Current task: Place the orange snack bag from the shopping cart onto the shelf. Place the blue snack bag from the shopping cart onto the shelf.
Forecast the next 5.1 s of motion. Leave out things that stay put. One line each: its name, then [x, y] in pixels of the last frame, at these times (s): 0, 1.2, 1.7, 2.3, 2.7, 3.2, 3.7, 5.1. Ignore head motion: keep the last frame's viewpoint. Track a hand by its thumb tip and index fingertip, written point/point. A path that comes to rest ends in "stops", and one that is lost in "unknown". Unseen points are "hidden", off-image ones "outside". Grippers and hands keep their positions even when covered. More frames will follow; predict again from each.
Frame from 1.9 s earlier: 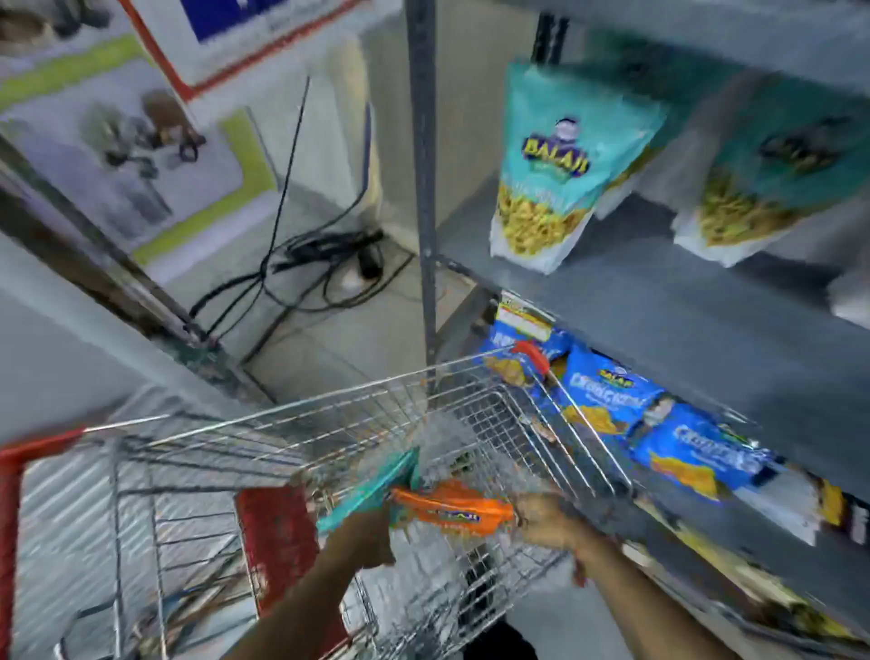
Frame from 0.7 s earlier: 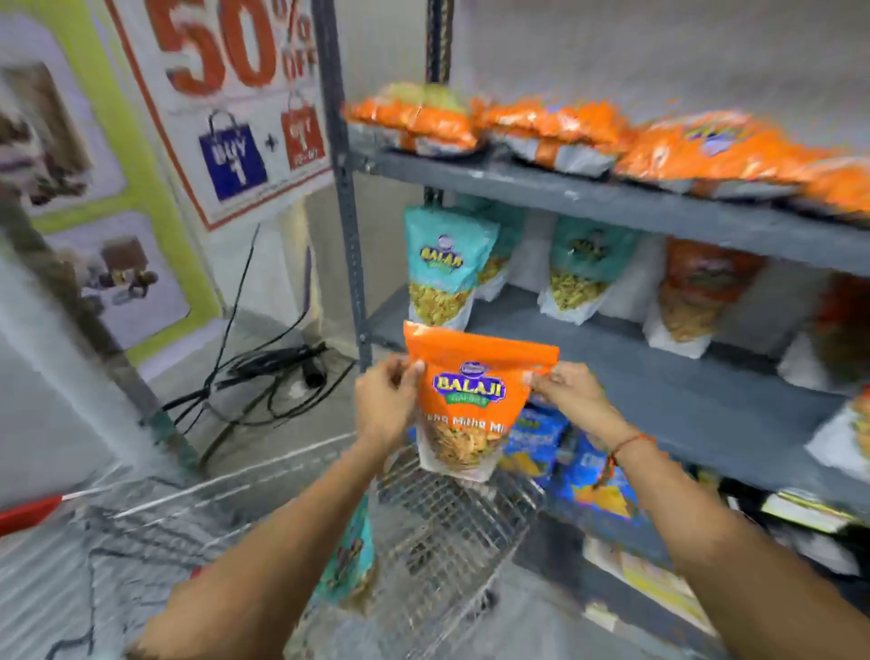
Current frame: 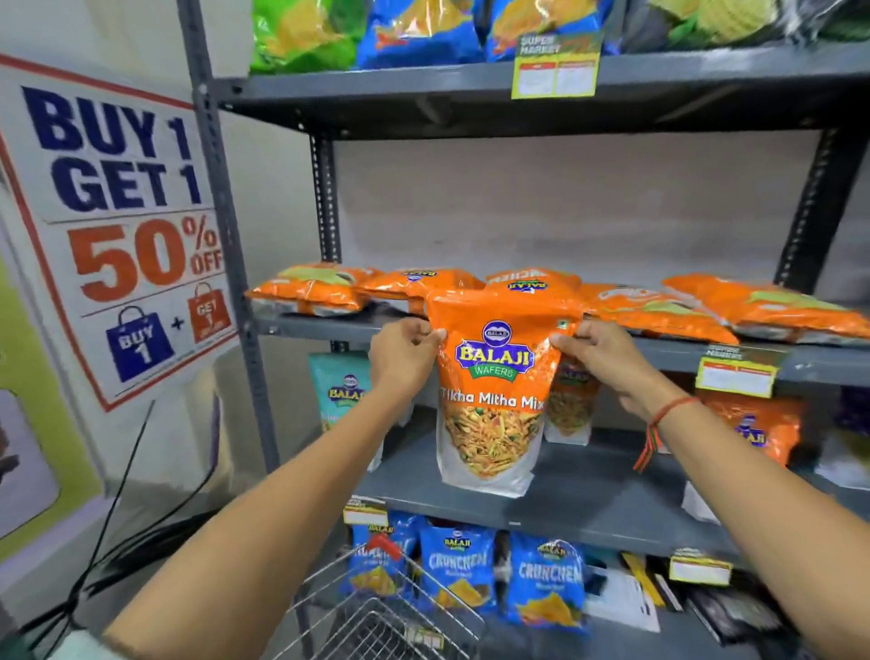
orange Balaji Tikha Mitha Mix pouch: [495, 391] [589, 435] stops
teal Balaji Khatta Mitha pouch: outside outside outside outside outside [321, 650] [418, 433] [469, 426]
left hand: [443, 325]/[439, 340] [552, 404]/[544, 407] [381, 420]/[368, 417] outside outside [261, 657]/outside [361, 408]/[358, 415] [436, 406]/[436, 411]
right hand: [550, 335]/[546, 344] [622, 399]/[632, 414] [450, 404]/[457, 391] outside outside [364, 620]/[370, 627] [462, 410]/[469, 425] [504, 416]/[502, 424]

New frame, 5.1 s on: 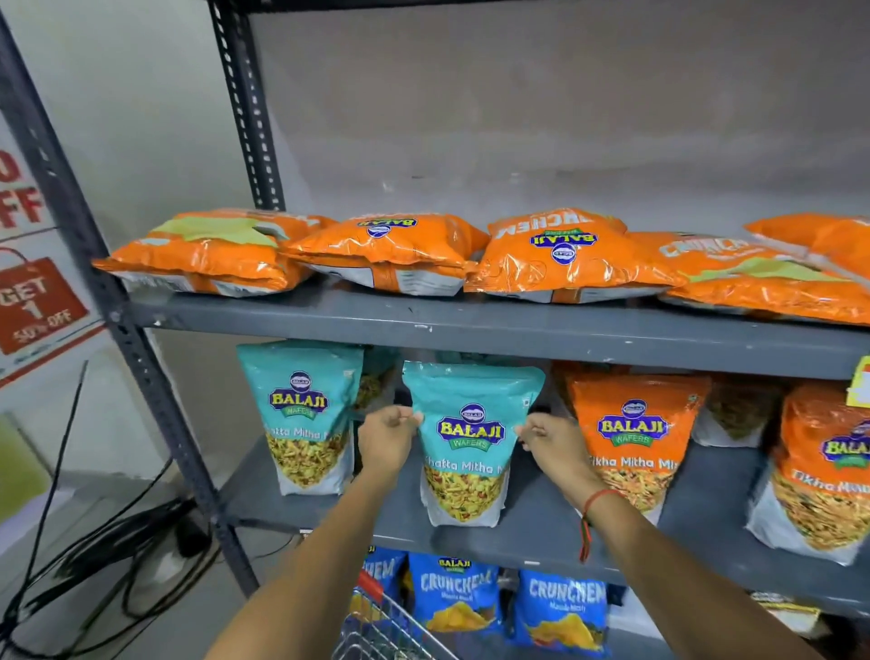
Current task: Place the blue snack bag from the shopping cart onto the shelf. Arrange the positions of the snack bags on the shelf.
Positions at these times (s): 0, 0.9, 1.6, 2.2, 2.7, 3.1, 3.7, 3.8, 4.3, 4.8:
orange Balaji Tikha Mitha Mix pouch: [631, 444] [631, 444] [631, 444] [616, 456] [627, 445] stops
orange Balaji Tikha Mitha Mix pouch: [824, 474] [824, 474] [824, 474] [824, 474] [824, 474] [824, 474] [846, 471] [852, 475] [852, 475] hidden
left hand: [422, 417]/[423, 424] [457, 502]/[433, 466] [593, 519]/[573, 497] [604, 511]/[581, 483] [667, 501]/[657, 492] [799, 544]/[749, 501] [834, 552]/[777, 507] [819, 551]/[755, 502] [550, 557]/[496, 510] [300, 512]/[257, 495]
right hand: [517, 427]/[516, 439] [464, 512]/[479, 467] [648, 548]/[671, 508] [639, 522]/[643, 491] [706, 552]/[729, 507] [860, 567]/outside [842, 564]/[845, 521] [838, 566]/outside [619, 572]/[649, 531] [353, 534]/[373, 487]

